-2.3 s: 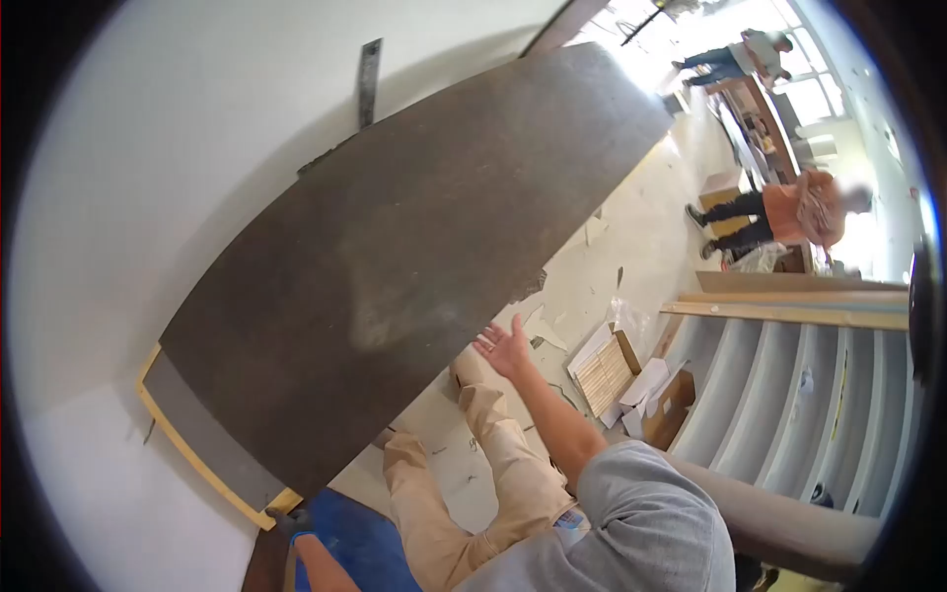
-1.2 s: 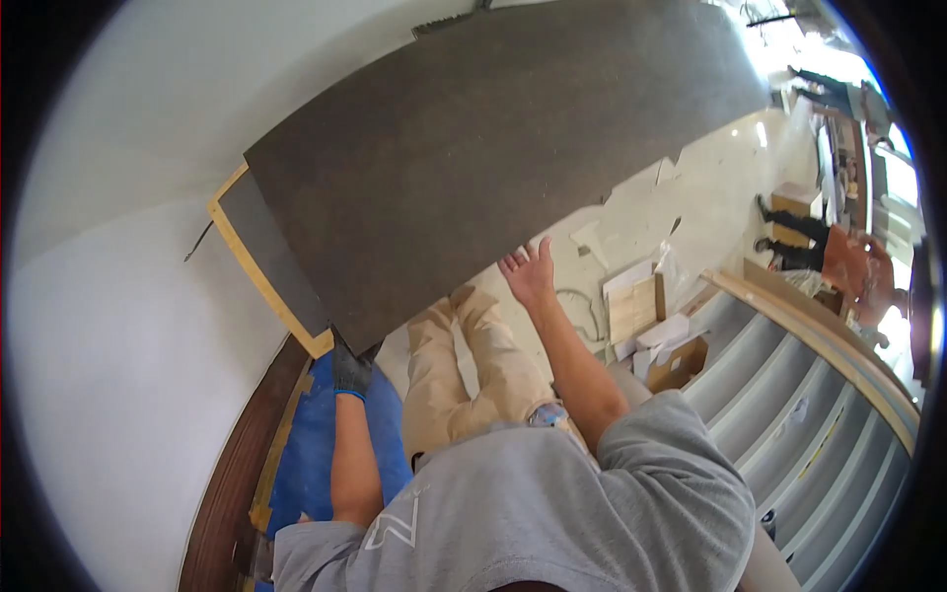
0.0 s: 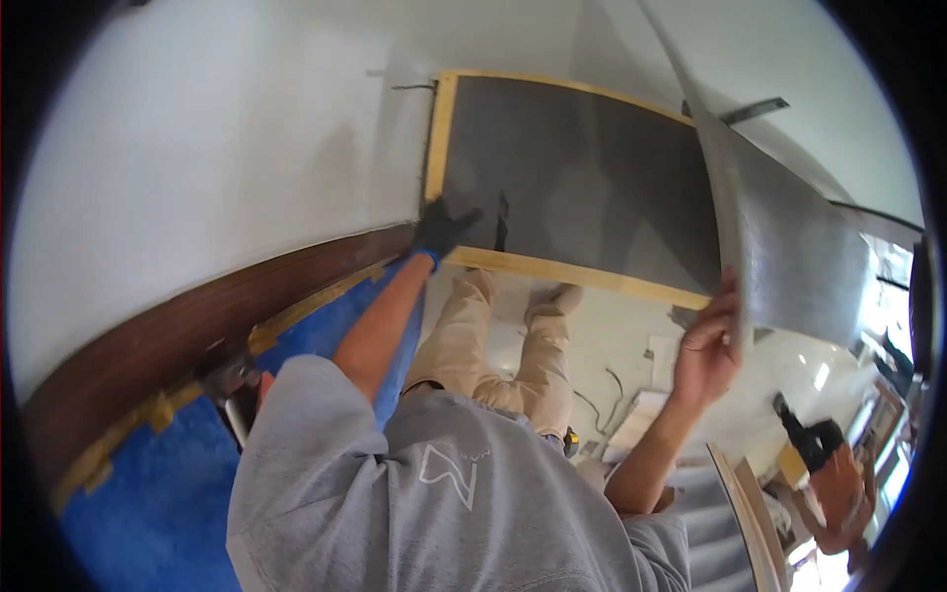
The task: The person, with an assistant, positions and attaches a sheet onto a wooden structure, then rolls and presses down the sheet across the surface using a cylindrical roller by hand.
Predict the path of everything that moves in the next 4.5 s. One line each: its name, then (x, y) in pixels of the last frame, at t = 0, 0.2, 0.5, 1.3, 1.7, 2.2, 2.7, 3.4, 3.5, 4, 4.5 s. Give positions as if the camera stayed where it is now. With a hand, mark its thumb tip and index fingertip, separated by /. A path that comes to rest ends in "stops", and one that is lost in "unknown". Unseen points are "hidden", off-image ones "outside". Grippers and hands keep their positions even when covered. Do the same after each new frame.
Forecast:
dark brown laminate sheet with pale back: (762, 237) (780, 203) (817, 202) (801, 200) (833, 255) (821, 227) (839, 237) (812, 228) (812, 231) (799, 233) (796, 234)
grey laminate sheet: (607, 185) (617, 185) (630, 194) (627, 188) (636, 211) (631, 197) (633, 198) (610, 191) (614, 189) (584, 188) (558, 184)
long wooden panel with light edges: (592, 277) (599, 276) (606, 276) (603, 272) (623, 282) (618, 279) (637, 287) (623, 282) (626, 282) (602, 279) (587, 277)
left hand: (482, 212)/(443, 192) (478, 195)/(419, 176) (469, 194)/(425, 175) (469, 187)/(446, 192) (456, 192)/(446, 197) (455, 188)/(449, 194) (452, 203)/(438, 202) (454, 193)/(439, 195) (453, 190)/(448, 200) (446, 195)/(443, 201) (443, 199)/(437, 203)
right hand: (742, 320)/(730, 274) (802, 341)/(787, 283) (843, 363)/(833, 301) (837, 357)/(828, 303) (849, 361)/(839, 301) (850, 362)/(838, 297) (812, 349)/(800, 295) (779, 326)/(775, 298) (777, 322)/(772, 296) (765, 309)/(761, 291) (752, 299)/(750, 286)

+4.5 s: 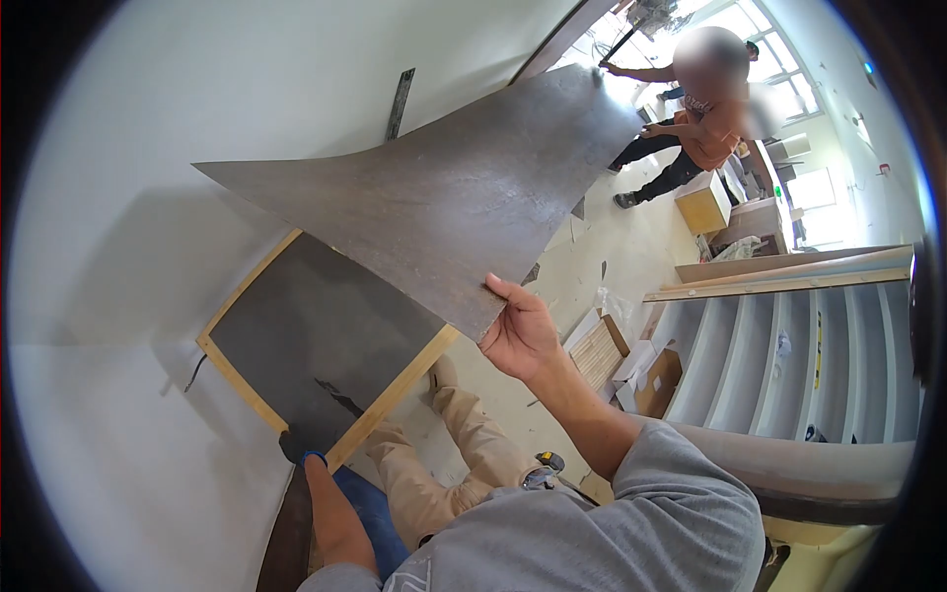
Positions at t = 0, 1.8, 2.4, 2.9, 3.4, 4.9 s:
dark brown laminate sheet with pale back: (466, 192) (474, 179) (596, 200) (599, 202) (529, 184) (551, 130)
grey laminate sheet: (340, 326) (359, 306) (278, 342) (278, 342) (361, 295) (421, 250)
long wooden panel with light edges: (422, 363) (415, 361) (662, 369) (662, 369) (416, 368) (456, 290)
left hand: (294, 425)/(294, 430) (310, 423)/(317, 421) (321, 340)/(342, 333) (345, 365)/(353, 363) (300, 369)/(276, 364) (221, 333)/(212, 325)
right hand: (494, 276)/(479, 274) (486, 292)/(476, 286) (439, 334)/(426, 335) (443, 352)/(438, 356) (522, 306)/(516, 304) (626, 231)/(594, 213)

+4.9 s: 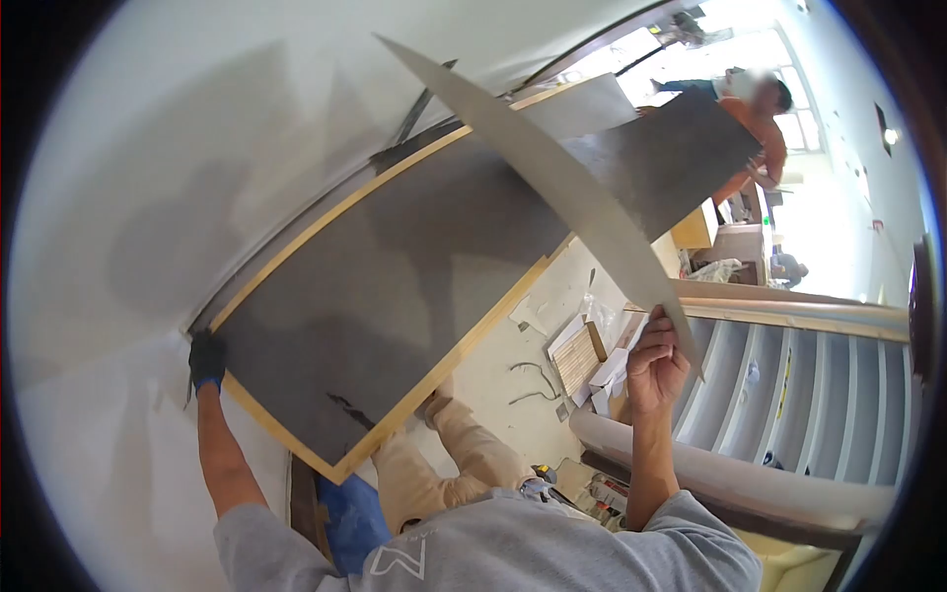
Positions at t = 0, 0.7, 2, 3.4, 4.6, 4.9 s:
dark brown laminate sheet with pale back: (614, 185) (605, 166) (485, 255) (556, 209) stops
grey laminate sheet: (436, 259) (388, 283) (429, 133) stops
long wooden panel with light edges: (488, 321) (439, 363) (390, 441) stops
left hand: (217, 339)/(206, 328) (242, 393)/(221, 406) (441, 443)/(454, 438) (660, 426)/(655, 428) (642, 390)/(633, 385) (519, 423)/(518, 428)
right hand: (682, 326)/(661, 306) (669, 336)/(660, 303) (455, 430)/(444, 434) (657, 395)/(655, 393) (660, 405)/(641, 404) (588, 420)/(584, 425)

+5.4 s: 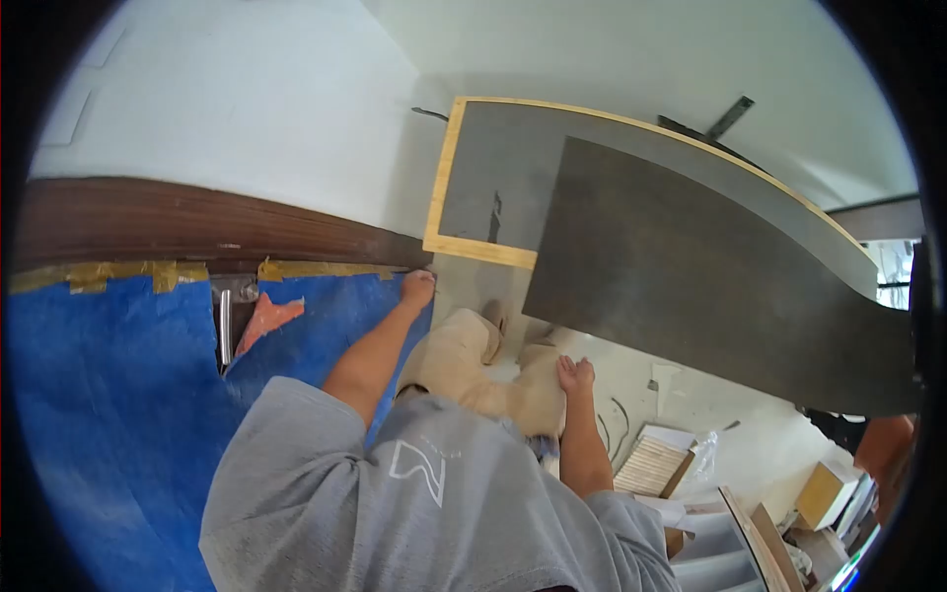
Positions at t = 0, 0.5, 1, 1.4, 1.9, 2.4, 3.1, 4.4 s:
dark brown laminate sheet with pale back: (710, 281) (696, 269) (721, 280) (732, 274) (726, 266) (707, 260) (707, 269) (714, 270)
grey laminate sheet: (525, 170) (525, 170) (535, 158) (528, 153) (560, 187) (551, 174) (552, 177) (543, 170)
long wooden panel with light edges: (496, 255) (505, 258) (498, 266) (496, 267) (545, 284) (554, 282) (560, 287) (573, 298)
left hand: (431, 278)/(431, 276) (450, 228)/(439, 228) (446, 231)/(438, 234) (445, 224)/(435, 231) (440, 229)/(436, 238) (437, 232)/(435, 231) (450, 232)/(443, 232) (434, 231)/(434, 236)
right hand: (586, 356)/(578, 362) (577, 340)/(565, 330) (581, 343)/(573, 332) (585, 337)/(578, 328) (609, 333)/(603, 325) (617, 318)/(611, 307) (618, 309)/(613, 297) (616, 304)/(612, 292)

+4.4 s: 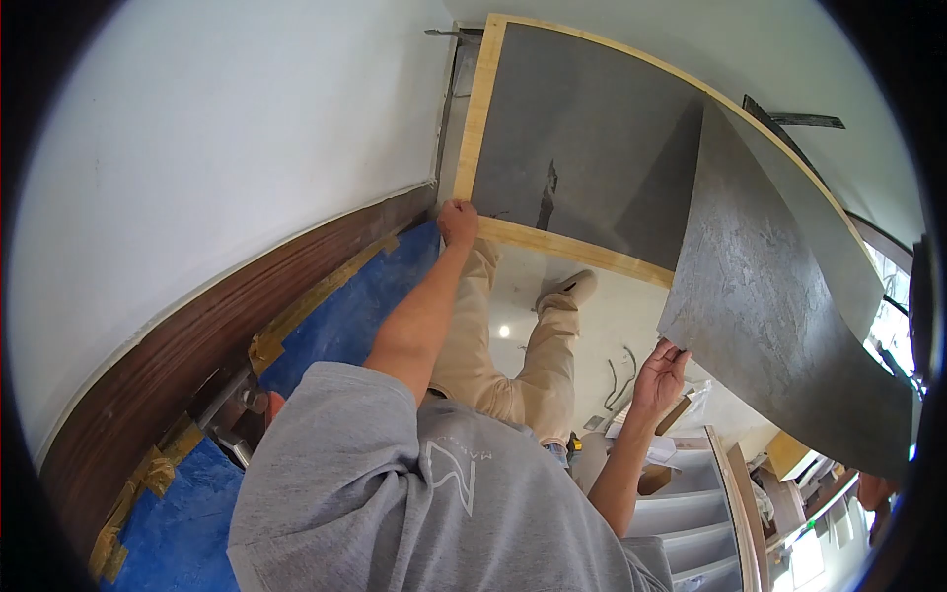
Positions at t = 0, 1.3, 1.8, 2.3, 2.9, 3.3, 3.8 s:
dark brown laminate sheet with pale back: (769, 303) (777, 311) (776, 310) (780, 311) (842, 410) (829, 406) (826, 384)
grey laminate sheet: (629, 155) (632, 158) (632, 157) (638, 163) (712, 192) (670, 190) (642, 173)
left hand: (463, 200)/(460, 205) (478, 200)/(469, 209) (478, 204)/(474, 207) (498, 184)/(497, 188) (511, 169)/(500, 154) (462, 171)/(456, 164) (453, 179)/(448, 172)
right hand: (692, 354)/(691, 341) (694, 355)/(695, 339) (694, 360)/(696, 345) (698, 360)/(698, 350) (787, 442)/(791, 430) (771, 385)/(768, 383) (757, 374)/(751, 376)

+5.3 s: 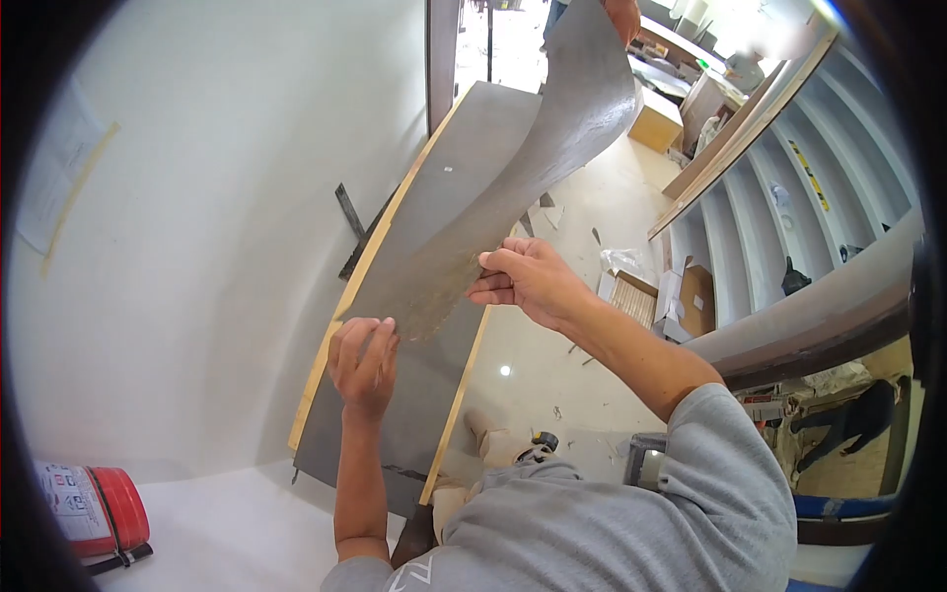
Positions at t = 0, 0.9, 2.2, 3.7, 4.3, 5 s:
dark brown laminate sheet with pale back: (503, 200) (348, 243) (250, 430) (397, 330) (380, 347) (368, 364)
left hand: (390, 333)/(386, 323) (156, 478)/(157, 468) (134, 510)/(125, 496) (286, 426)/(283, 424) (299, 431)/(288, 422) (295, 432)/(292, 429)
right hand: (483, 250)/(473, 260) (419, 338)/(416, 357) (382, 342)/(375, 363) (475, 402)/(477, 396) (454, 418)/(456, 410) (450, 426)/(453, 418)

